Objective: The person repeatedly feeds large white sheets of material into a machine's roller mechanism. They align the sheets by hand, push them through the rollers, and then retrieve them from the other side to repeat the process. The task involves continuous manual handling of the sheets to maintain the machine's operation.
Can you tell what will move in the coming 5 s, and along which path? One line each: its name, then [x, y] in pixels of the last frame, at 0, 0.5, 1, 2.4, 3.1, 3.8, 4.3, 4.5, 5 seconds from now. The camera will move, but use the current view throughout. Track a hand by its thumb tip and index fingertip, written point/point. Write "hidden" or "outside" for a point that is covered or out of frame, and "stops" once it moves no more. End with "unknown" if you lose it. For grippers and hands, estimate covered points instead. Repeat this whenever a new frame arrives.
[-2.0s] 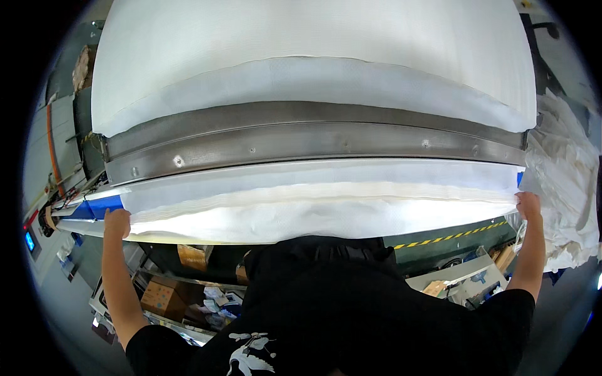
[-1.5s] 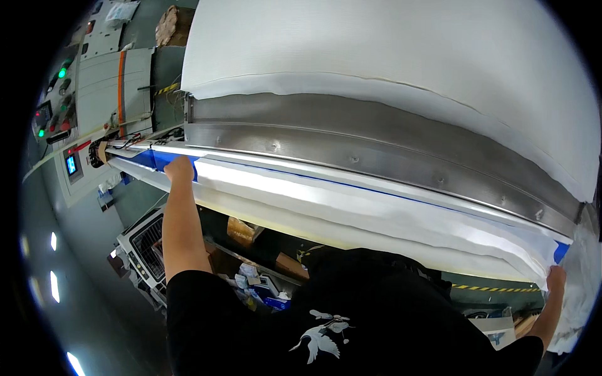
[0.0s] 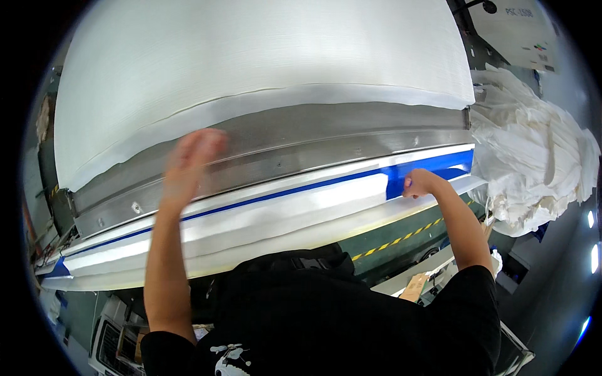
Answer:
white pleated sheet bundle: hidden hidden [119, 146] [149, 135] [269, 116] [265, 125] [265, 203] [275, 221] [253, 220]
left hand: [209, 141]/[219, 136] [108, 186]/[101, 178] [108, 186]/[100, 179] [79, 199]/[73, 190] [72, 186]/[72, 183] [63, 203]/[66, 192] [78, 264]/[82, 253] [99, 276]/[102, 270] [89, 260]/[88, 261]
right hand: [407, 198]/[411, 195] [315, 147]/[320, 144] [76, 165]/[79, 159] [83, 173]/[88, 165] [425, 88]/[427, 98] [476, 116]/[470, 107] [486, 162]/[480, 156] [473, 179]/[470, 177] [467, 180]/[467, 182]

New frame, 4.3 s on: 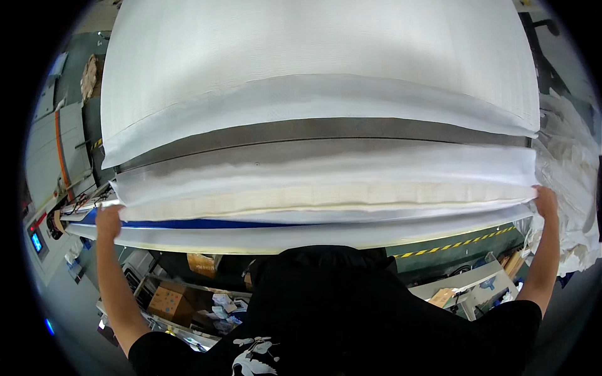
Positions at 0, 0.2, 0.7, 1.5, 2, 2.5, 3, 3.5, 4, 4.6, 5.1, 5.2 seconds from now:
white pleated sheet bundle: [325, 191] [329, 209] [307, 204] [346, 197] [298, 206] [159, 213] [159, 213] [159, 213] [159, 213] [159, 213] hidden hidden
white pleated sheet bundle: hidden hidden hidden hidden hidden hidden hidden [171, 111] [174, 112] [207, 102] [309, 99] [338, 96]
left hand: [114, 218]/[120, 208] [135, 231]/[139, 226] [126, 216]/[125, 216] [355, 181]/[364, 174] [424, 204]/[418, 199] [215, 137]/[220, 128] [163, 147]/[158, 139] [165, 147]/[158, 139] [147, 145]/[133, 137] [129, 149]/[124, 142] [122, 148]/[124, 140] [119, 146]/[120, 142]
right hand: [539, 196]/[535, 187] [524, 210]/[521, 206] [518, 208]/[517, 211] [504, 212]/[502, 206] [472, 223]/[466, 212] [443, 194]/[447, 189] [298, 135]/[305, 132] [123, 119]/[127, 113] [124, 111]/[128, 107] [133, 132]/[138, 124] [472, 95]/[474, 108] [490, 101]/[492, 114]

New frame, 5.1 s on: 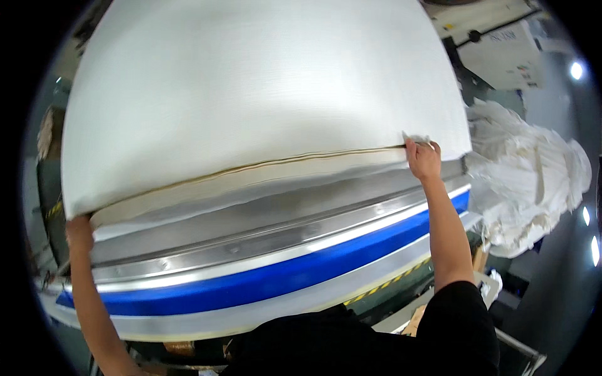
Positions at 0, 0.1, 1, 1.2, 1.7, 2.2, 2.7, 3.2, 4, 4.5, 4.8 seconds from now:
white pleated sheet bundle: [268, 178] [295, 170] [301, 175] [296, 214] [302, 283] [276, 270] [314, 259] [317, 257] [283, 273] [208, 319] [168, 323]
left hand: [85, 229]/[85, 220] [80, 225]/[80, 221] [67, 245]/[69, 234] [63, 271]/[65, 261] [114, 319]/[115, 315] [90, 295]/[88, 293] [181, 247]/[180, 235] [142, 246]/[137, 235] [255, 268]/[259, 259] [280, 277]/[284, 270] [218, 277]/[218, 270]
right hand: [407, 143]/[410, 152] [423, 141]/[425, 151] [481, 162]/[478, 153] [493, 174]/[489, 166] [471, 219]/[469, 217] [467, 217]/[467, 218] [463, 229]/[462, 221] [462, 220]/[463, 218] [395, 228]/[397, 219] [335, 277]/[336, 263] [311, 284]/[306, 266]

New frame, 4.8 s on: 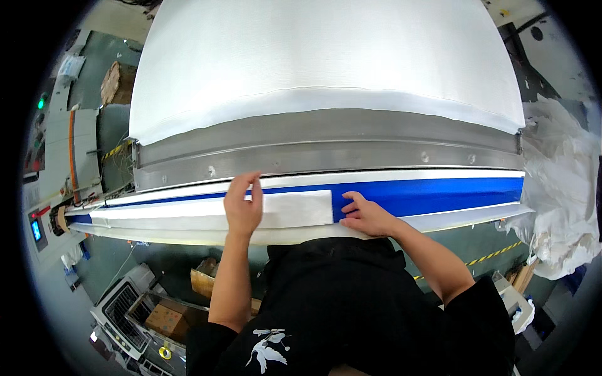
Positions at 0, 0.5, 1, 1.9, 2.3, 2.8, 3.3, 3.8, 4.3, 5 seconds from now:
white pleated sheet bundle: hidden hidden [207, 118] [194, 119] [203, 125] [298, 111] [362, 113] [354, 104] [344, 172] [310, 206]
left hand: [255, 183]/[257, 176] [180, 161]/[175, 152] [180, 151]/[174, 141] [151, 136]/[141, 124] [151, 147]/[147, 140] [148, 151]/[152, 136] [136, 148]/[136, 147] [128, 154]/[132, 146] [122, 204]/[129, 196] [141, 218]/[139, 219]
right hand: [345, 221]/[346, 204] [306, 181]/[311, 176] [157, 120]/[161, 116] [155, 110]/[159, 107] [154, 120]/[159, 116] [403, 96]/[411, 106] [505, 124]/[506, 129] [525, 144]/[522, 132] [539, 186]/[535, 177] [519, 209]/[519, 210]

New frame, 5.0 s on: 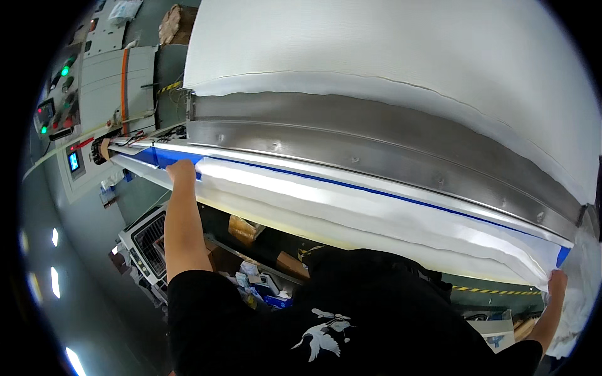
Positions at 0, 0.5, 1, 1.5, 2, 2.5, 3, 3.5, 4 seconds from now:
white pleated sheet bundle: [376, 211] [404, 213] [389, 215] [332, 203] [332, 203] [332, 203] hidden hidden hidden
left hand: [189, 168]/[186, 169] [350, 171]/[360, 162] [474, 239]/[465, 232] [361, 160]/[362, 155] [327, 190]/[328, 181] [275, 169]/[266, 163] [319, 175]/[314, 171] [384, 219]/[384, 212] [432, 222]/[436, 212]
right hand: [553, 275]/[553, 276] [535, 273]/[536, 271] [501, 270]/[502, 254] [489, 248]/[492, 244] [467, 240]/[469, 240] [460, 235]/[461, 231] [459, 233]/[461, 229] [468, 248]/[468, 243] [436, 275]/[434, 270]

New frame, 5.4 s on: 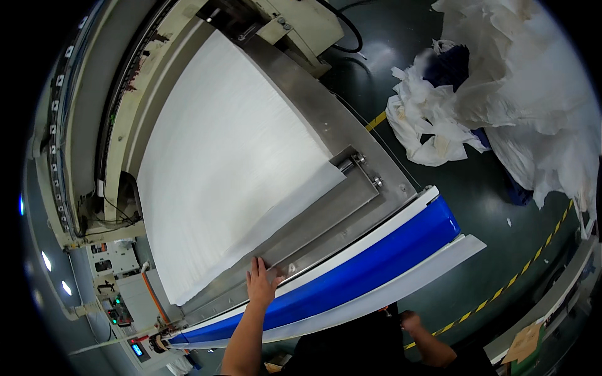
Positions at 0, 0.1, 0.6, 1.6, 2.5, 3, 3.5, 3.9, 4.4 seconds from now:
white pleated sheet bundle: hidden hidden hidden [214, 271] [229, 277] [245, 248] [247, 253] [234, 257] [223, 259]
left hand: [282, 278]/[259, 259] [282, 279]/[259, 259] [284, 277]/[262, 259] [186, 304]/[177, 295] [182, 305]/[179, 298] [184, 301]/[177, 290] [178, 296]/[178, 294] [180, 302]/[176, 295] [168, 306]/[165, 301]
right hand: [400, 319]/[401, 319] [402, 315]/[399, 318] [412, 311]/[408, 312] [376, 320]/[383, 317] [177, 293]/[183, 288] [254, 199]/[270, 195] [357, 173]/[343, 140] [356, 173]/[338, 144] [348, 163]/[331, 138]

